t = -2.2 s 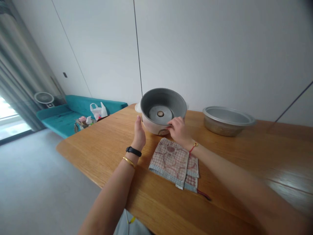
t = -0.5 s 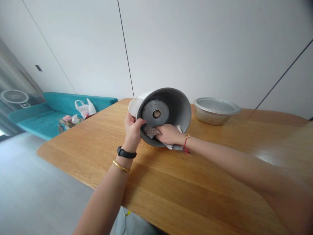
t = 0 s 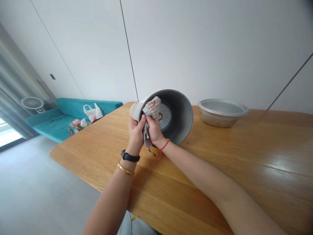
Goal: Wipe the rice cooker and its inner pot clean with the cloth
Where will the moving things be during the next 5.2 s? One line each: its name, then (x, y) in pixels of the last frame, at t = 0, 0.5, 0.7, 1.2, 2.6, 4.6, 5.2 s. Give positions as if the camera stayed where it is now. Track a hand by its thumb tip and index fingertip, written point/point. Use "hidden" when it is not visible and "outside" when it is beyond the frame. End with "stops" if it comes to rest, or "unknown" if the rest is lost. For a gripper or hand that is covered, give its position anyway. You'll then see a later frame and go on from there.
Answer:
white rice cooker body: (165, 117) (165, 120) (163, 121) (162, 119) (161, 116) (167, 119) (174, 114)
checkered cloth: (152, 112) (162, 103) (171, 107) (173, 95) (155, 121) (192, 116) (180, 125)
left hand: (147, 114)/(141, 107) (149, 116)/(142, 106) (149, 115)/(143, 107) (146, 114)/(139, 106) (145, 121)/(137, 108) (155, 118)/(150, 113) (174, 110)/(163, 118)
right hand: (145, 112)/(142, 107) (153, 106)/(152, 99) (171, 105)/(173, 95) (167, 107)/(158, 102) (152, 125)/(145, 125) (191, 111)/(191, 109) (169, 131)/(172, 117)

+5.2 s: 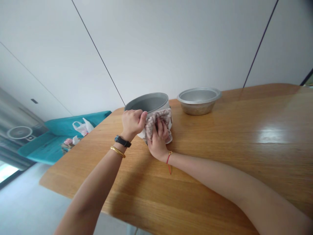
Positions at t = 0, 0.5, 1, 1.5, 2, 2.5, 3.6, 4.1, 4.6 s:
white rice cooker body: (149, 116) (146, 119) (142, 116) (141, 118) (143, 120) (143, 123) (142, 125) (141, 123) (145, 114)
checkered cloth: (159, 124) (158, 122) (158, 119) (155, 123) (162, 120) (169, 116) hidden hidden (157, 121)
left hand: (147, 112)/(140, 122) (132, 116)/(128, 123) (146, 108)/(146, 117) (126, 109)/(130, 120) (123, 112)/(122, 122) (120, 115)/(118, 120) (125, 112)/(128, 103) (119, 117)/(114, 105) (139, 113)/(144, 110)

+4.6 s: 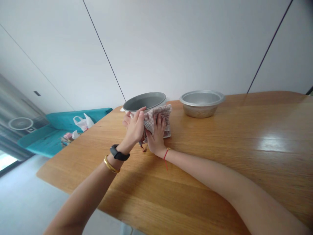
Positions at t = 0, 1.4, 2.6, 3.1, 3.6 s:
checkered cloth: (158, 121) (169, 136) (211, 142) stops
metal inner pot: (202, 104) (202, 104) (190, 67) (147, 90) (147, 99)
left hand: (140, 111)/(145, 109) (146, 108)/(143, 108) (138, 129)/(133, 123) stops
right hand: (146, 129)/(153, 115) (171, 140)/(163, 138) (216, 58)/(215, 66) (163, 78)/(163, 80) (160, 95)/(161, 97)

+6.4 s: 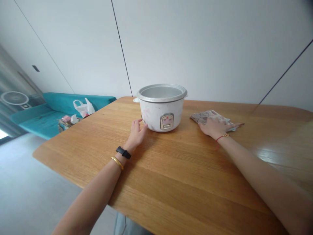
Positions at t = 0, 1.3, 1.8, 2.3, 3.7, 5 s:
white rice cooker body: (162, 112) (198, 100) (206, 98) stops
checkered cloth: (214, 121) (233, 121) (233, 121) (236, 126) stops
metal inner pot: (162, 93) (200, 83) (210, 82) stops
right hand: (198, 121)/(204, 120) (187, 99)/(194, 84) (199, 95)/(213, 83) (216, 127)/(225, 131) (185, 124)/(184, 124) (184, 126)/(182, 128)

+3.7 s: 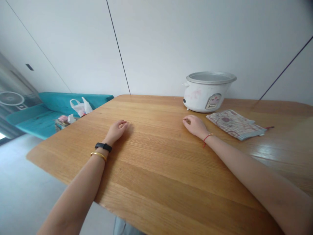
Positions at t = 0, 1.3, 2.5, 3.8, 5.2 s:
left hand: (128, 124)/(128, 124) (130, 127)/(131, 125) (132, 127)/(133, 127) (133, 127)/(134, 128) (136, 130)/(136, 127)

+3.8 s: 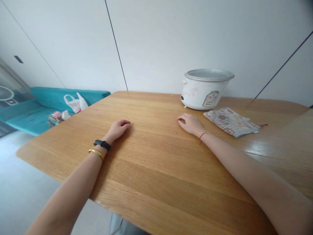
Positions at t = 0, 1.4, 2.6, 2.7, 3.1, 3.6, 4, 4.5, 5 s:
left hand: (129, 124)/(131, 124) (133, 127)/(133, 123) (132, 126)/(128, 116) (133, 126)/(129, 117) (132, 127)/(131, 121) (133, 127)/(132, 124) (133, 127)/(126, 113) (133, 127)/(131, 121) (133, 127)/(130, 118)

